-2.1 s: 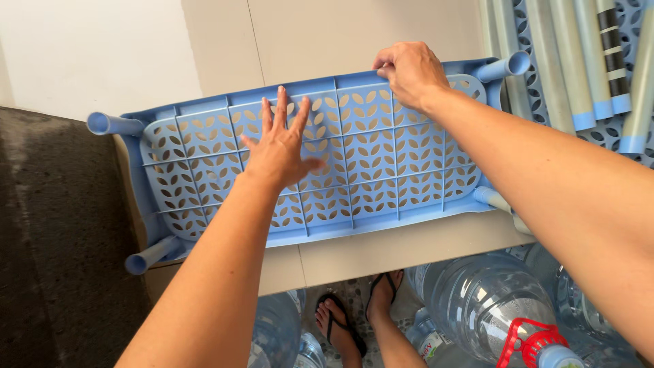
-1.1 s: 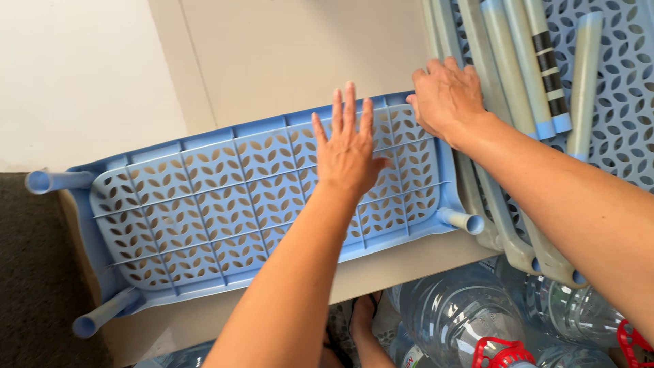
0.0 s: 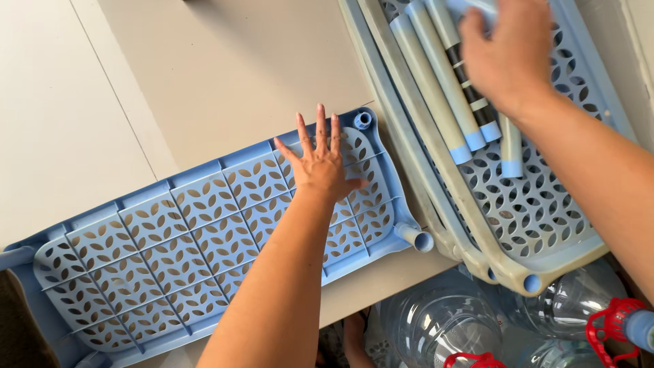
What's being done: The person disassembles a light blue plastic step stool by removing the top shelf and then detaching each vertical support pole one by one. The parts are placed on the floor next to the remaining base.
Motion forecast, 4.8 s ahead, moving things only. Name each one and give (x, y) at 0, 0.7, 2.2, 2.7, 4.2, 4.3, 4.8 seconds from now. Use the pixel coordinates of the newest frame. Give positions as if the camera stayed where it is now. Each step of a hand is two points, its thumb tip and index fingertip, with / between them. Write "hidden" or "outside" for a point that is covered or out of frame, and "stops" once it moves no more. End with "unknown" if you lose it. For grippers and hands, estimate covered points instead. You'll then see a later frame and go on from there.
short blue and cream plastic leg: (474, 10) (510, 108) stops
short cream plastic leg with blue tip: (414, 237) (414, 237) (512, 203) (502, 217) stops
short blue plastic leg: outside outside outside outside outside (82, 328) (492, 129)
left hand: (364, 190)/(331, 115) (390, 237)/(387, 184) (400, 245)/(382, 202) (207, 315)/(177, 305) (126, 367)/outside (125, 362)/outside (198, 271)/(176, 256)
right hand: (471, 20)/(474, 1) (478, 158)/(513, 130) (502, 207)/(524, 192) (222, 315)/(214, 296) outside (86, 345)/(84, 322) (490, 144)/(510, 129)

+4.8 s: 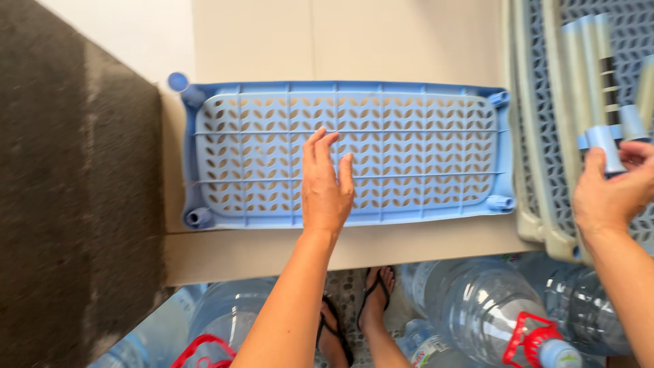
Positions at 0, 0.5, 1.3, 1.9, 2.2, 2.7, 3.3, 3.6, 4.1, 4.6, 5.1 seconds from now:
short blue and cream plastic leg: (634, 123) (634, 123) (634, 123) (634, 123) (634, 123) (634, 123) (634, 123) (634, 123) outside (527, 114) (506, 112)
short blue plastic leg: (605, 150) (598, 181) stops
short pale blue plastic leg: (186, 89) (186, 89) (186, 89) (166, 93) (81, 32) (346, 48) (646, 151) (642, 157) stops
left hand: (346, 156)/(333, 137) (361, 143)/(348, 124) (225, 132)/(162, 109) (235, 123)/(170, 104) (242, 135)/(186, 96) (254, 141)/(186, 114) (497, 182)/(482, 157) (554, 185)/(544, 163) (553, 166)/(551, 140) (469, 160)/(473, 121) (451, 161)/(470, 122)
right hand: (591, 166)/(615, 157) (513, 157)/(530, 148) (171, 111)/(179, 75) (157, 102)/(176, 92) (78, 55)/(90, 35) (336, 46)/(348, 27) (642, 153)/outside (610, 170)/(642, 147) (644, 154)/outside (532, 121)/(541, 105) (504, 116)/(513, 99)

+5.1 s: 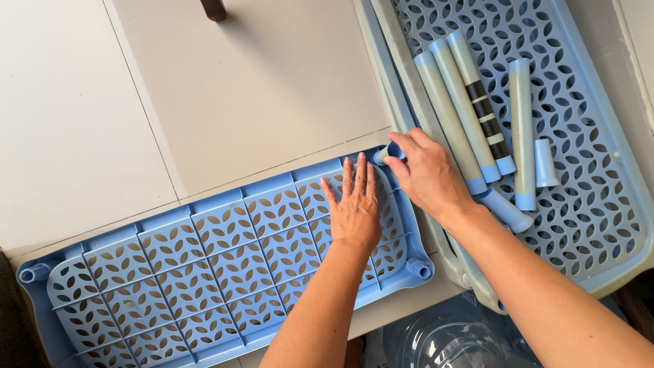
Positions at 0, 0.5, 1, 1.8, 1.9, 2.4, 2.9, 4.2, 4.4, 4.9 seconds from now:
short cream plastic leg with blue tip: (513, 238) (513, 238) (513, 238) (513, 238) (513, 238) (513, 238) (513, 238) (513, 245) (520, 241) (224, 251)
short pale blue plastic leg: (546, 164) (546, 164) (546, 164) (583, 153) (591, 164) (461, 273) (451, 265) (440, 276) stops
left hand: (364, 213)/(367, 164) (370, 218)/(367, 165) (384, 203)/(377, 162) (459, 245)/(451, 208) (460, 250)/(449, 213) (423, 284)/(421, 236) (416, 284)/(417, 237) (433, 273)/(432, 240) (433, 263)/(429, 234) (225, 273)/(200, 256)
right hand: (386, 162)/(391, 137) (321, 127)/(334, 62) (396, 122)/(399, 103) (573, 171)/(600, 159) (580, 185)/(605, 170) (467, 284)/(477, 267) (447, 276)/(458, 257) (505, 252)/(536, 239) (501, 251)/(525, 241) (216, 273)/(218, 247)

